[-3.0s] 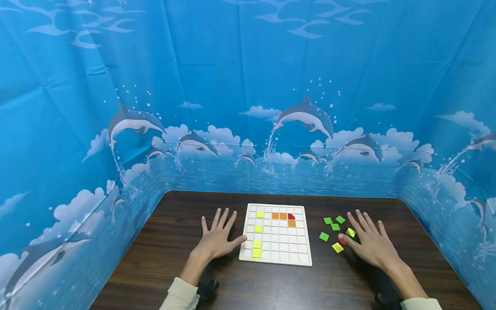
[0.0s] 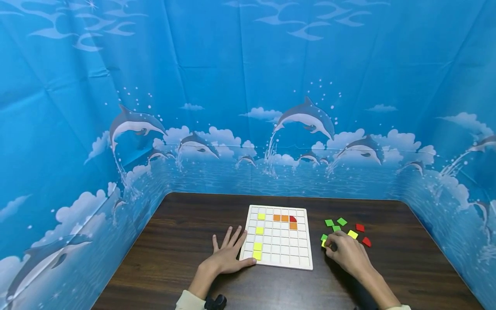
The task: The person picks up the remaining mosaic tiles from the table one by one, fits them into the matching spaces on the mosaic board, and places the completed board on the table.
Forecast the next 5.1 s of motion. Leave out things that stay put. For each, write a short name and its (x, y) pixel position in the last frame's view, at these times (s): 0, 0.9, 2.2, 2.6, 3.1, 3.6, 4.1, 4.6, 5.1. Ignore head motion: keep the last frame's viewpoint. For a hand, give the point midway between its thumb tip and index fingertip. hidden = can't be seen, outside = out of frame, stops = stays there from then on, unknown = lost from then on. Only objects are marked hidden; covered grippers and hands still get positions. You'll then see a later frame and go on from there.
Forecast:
yellow square tile: (324, 244) (308, 234) (276, 219) (268, 217) (264, 218) (260, 221) stops
right hand: (321, 250) (304, 241) (272, 224) (265, 223) (260, 222) (256, 224) (255, 226) (256, 227) (261, 225)

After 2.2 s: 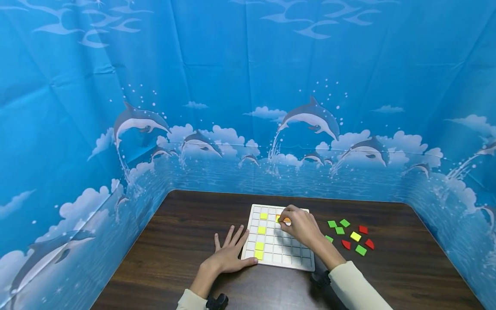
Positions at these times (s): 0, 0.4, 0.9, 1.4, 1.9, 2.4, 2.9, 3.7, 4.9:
yellow square tile: (278, 219) (271, 217) (266, 217) (263, 221) stops
right hand: (274, 224) (268, 223) (262, 222) (259, 224) (257, 225) (259, 226) (264, 225) (292, 228) (348, 236)

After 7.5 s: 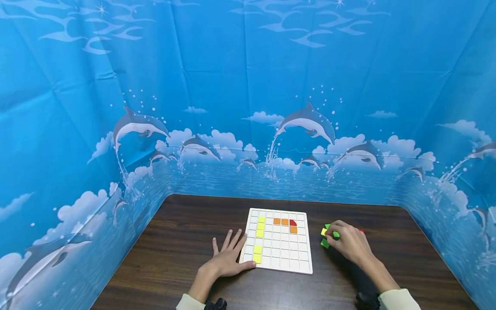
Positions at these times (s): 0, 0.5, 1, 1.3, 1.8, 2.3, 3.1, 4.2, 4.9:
yellow square tile: (324, 232) (312, 230) (298, 229) (290, 228) (278, 230) (267, 232) (259, 240) stops
right hand: (322, 238) (309, 236) (294, 235) (286, 234) (273, 234) (263, 236) (254, 241) (254, 245) (258, 245)

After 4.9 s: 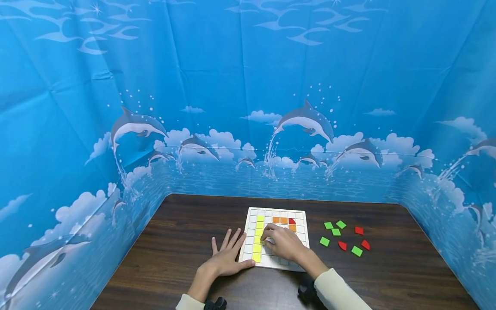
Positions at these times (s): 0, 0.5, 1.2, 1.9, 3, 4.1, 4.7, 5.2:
red quarter-circle tile: (366, 245) (366, 245) (366, 245) hidden (366, 245) (365, 246) (359, 245) (348, 242)
right hand: (257, 244) (273, 243) (314, 239) (351, 241) (359, 250) (358, 250) (351, 248) (342, 245)

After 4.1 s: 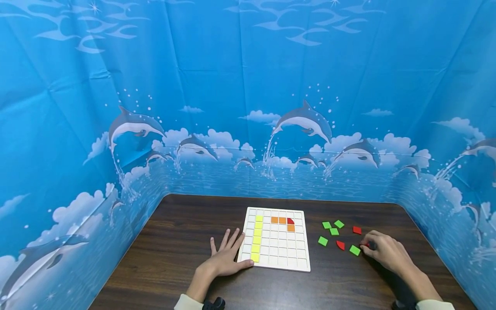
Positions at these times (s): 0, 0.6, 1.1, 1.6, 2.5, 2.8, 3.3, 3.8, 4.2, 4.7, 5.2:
red quarter-circle tile: (363, 245) (357, 244) (347, 242) (339, 238) (317, 233) (312, 233) (302, 234) (293, 234) stops
right hand: (356, 249) (350, 247) (341, 244) (333, 241) (312, 237) (306, 238) (297, 238) (287, 239) stops

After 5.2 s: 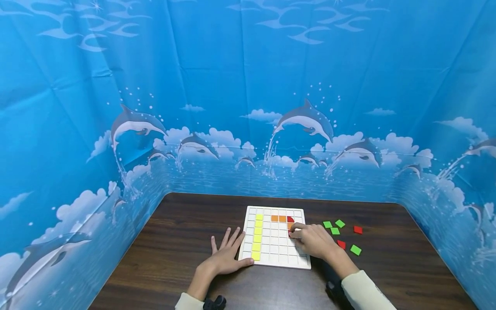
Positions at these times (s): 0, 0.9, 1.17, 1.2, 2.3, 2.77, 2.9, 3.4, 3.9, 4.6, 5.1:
right hand: (285, 240) (286, 240) (289, 241) (289, 241) (327, 239) (347, 237) (350, 236) (354, 235) stops

